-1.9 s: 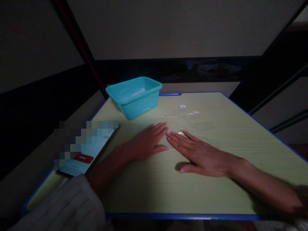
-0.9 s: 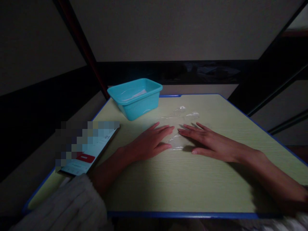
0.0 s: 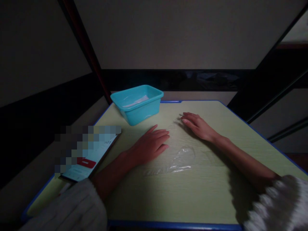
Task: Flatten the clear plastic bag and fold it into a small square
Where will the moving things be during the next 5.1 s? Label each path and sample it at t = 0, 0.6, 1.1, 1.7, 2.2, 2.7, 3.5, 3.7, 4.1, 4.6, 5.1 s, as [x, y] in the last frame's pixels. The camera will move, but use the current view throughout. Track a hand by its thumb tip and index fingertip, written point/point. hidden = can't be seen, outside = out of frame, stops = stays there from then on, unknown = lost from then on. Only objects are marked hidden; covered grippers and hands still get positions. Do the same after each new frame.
left hand: [168, 147]/[170, 140] [168, 146]/[170, 140] [167, 147]/[170, 140] [167, 146]/[169, 140] [168, 147]/[170, 132] [168, 147]/[170, 132] [168, 144]/[175, 135] [170, 147]/[177, 140] [173, 153]/[179, 145] [174, 154]/[180, 144] [168, 147]/[172, 139]
right hand: [183, 120]/[179, 120] [188, 119]/[182, 117] [196, 135]/[187, 133] [200, 151]/[195, 149] [186, 146]/[180, 132] [200, 133]/[194, 122] [201, 129]/[190, 125] [197, 131]/[187, 129] [196, 131]/[186, 127] [195, 130]/[186, 123] [207, 132]/[197, 132]

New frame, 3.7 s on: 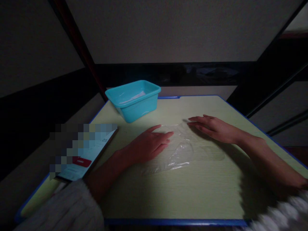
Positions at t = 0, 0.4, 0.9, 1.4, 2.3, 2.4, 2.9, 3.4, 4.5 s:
clear plastic glove-shaped bag: [177, 145] [179, 146] [180, 146] [178, 145] [183, 145] [184, 147] [185, 153] [186, 155] [182, 156]
left hand: [167, 144]/[175, 136] [170, 149]/[177, 141] [172, 150]/[178, 140] [166, 143]/[170, 135] [178, 161]/[183, 156] [179, 163]/[185, 157] [189, 179]/[196, 166] [184, 187]/[194, 164] unknown
right hand: [195, 126]/[185, 125] [194, 127]/[185, 123] [194, 126]/[185, 119] [206, 127]/[195, 128] [200, 127]/[190, 121] [199, 128]/[188, 121] [195, 128]/[186, 120] [189, 130]/[178, 121] [171, 134]/[160, 124]

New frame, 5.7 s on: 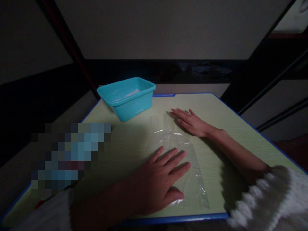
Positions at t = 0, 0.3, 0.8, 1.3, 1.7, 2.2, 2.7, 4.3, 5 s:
clear plastic glove-shaped bag: [174, 151] [174, 151] [173, 154] [173, 154] [171, 155] [170, 155] [170, 155] [167, 144] [168, 142]
left hand: [186, 198]/[192, 167] [186, 198]/[192, 167] [185, 198]/[192, 167] [155, 134]/[155, 122] [156, 137]/[152, 121] [158, 137]/[160, 121] [159, 139]/[161, 123] [155, 138]/[160, 139] [158, 135]/[159, 142]
right hand: [178, 120]/[169, 111] [192, 120]/[182, 115] [190, 120]/[181, 116] [189, 122]/[179, 116] [188, 122]/[179, 117] [181, 125]/[172, 113] [177, 125]/[167, 114] [178, 194]/[188, 198] [181, 147]/[185, 150]

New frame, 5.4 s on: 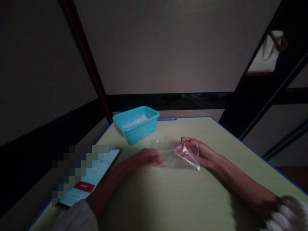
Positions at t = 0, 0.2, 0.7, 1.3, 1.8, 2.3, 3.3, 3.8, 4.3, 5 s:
left hand: [161, 157]/[158, 168] [161, 156]/[159, 163] [159, 148]/[158, 155] [156, 151]/[155, 155] [154, 150]/[154, 153] [154, 149]/[153, 152] [152, 151]/[156, 141] [162, 155]/[163, 144] [160, 153]/[163, 144] [163, 158]/[166, 146]
right hand: [181, 144]/[184, 145] [187, 132]/[182, 140] [182, 150]/[184, 135] [184, 151]/[183, 141] [182, 151]/[182, 143] [182, 152]/[181, 142] [185, 150]/[182, 142] [184, 143]/[183, 136] [183, 137]/[184, 130] [187, 138]/[182, 136]

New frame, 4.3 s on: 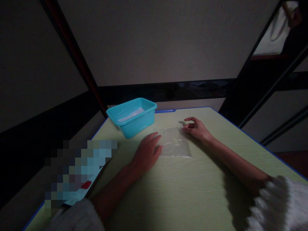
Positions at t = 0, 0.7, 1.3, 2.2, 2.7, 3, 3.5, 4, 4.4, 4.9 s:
clear plastic glove-shaped bag: [172, 142] [172, 142] [169, 142] [170, 139] [172, 138] [177, 149] [170, 155] [171, 157] [171, 159] [174, 165]
left hand: [159, 146]/[161, 137] [162, 151]/[165, 139] [167, 162]/[166, 142] [161, 156]/[165, 143] [158, 139]/[157, 148] [159, 136]/[155, 144] [159, 143]/[155, 148] [156, 150]/[152, 140] [150, 140]/[147, 134] [151, 149]/[148, 138]
right hand: [182, 129]/[183, 122] [186, 130]/[181, 128] [177, 162]/[168, 140] [186, 143]/[184, 146] [188, 130]/[187, 134] [185, 129]/[186, 133] [176, 139]/[179, 136] [182, 143]/[184, 137] [187, 136]/[187, 136] [183, 150]/[185, 150]

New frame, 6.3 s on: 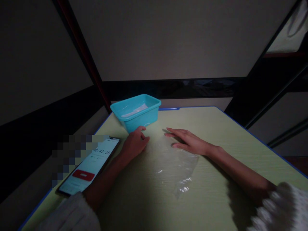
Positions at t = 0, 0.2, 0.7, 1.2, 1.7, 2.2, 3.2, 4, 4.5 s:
clear plastic glove-shaped bag: [174, 162] [168, 158] [168, 156] [169, 156] [169, 155] [168, 156] [166, 156] [166, 143] [164, 139]
left hand: [147, 137]/[147, 131] [145, 135]/[144, 129] [159, 143]/[161, 138] [178, 161]/[168, 139] [170, 158]/[163, 138] [162, 146]/[164, 142] [161, 146]/[163, 144] [151, 140]/[151, 142] [149, 132]/[149, 137]
right hand: [172, 146]/[165, 129] [172, 145]/[169, 129] [173, 153]/[168, 136] unknown

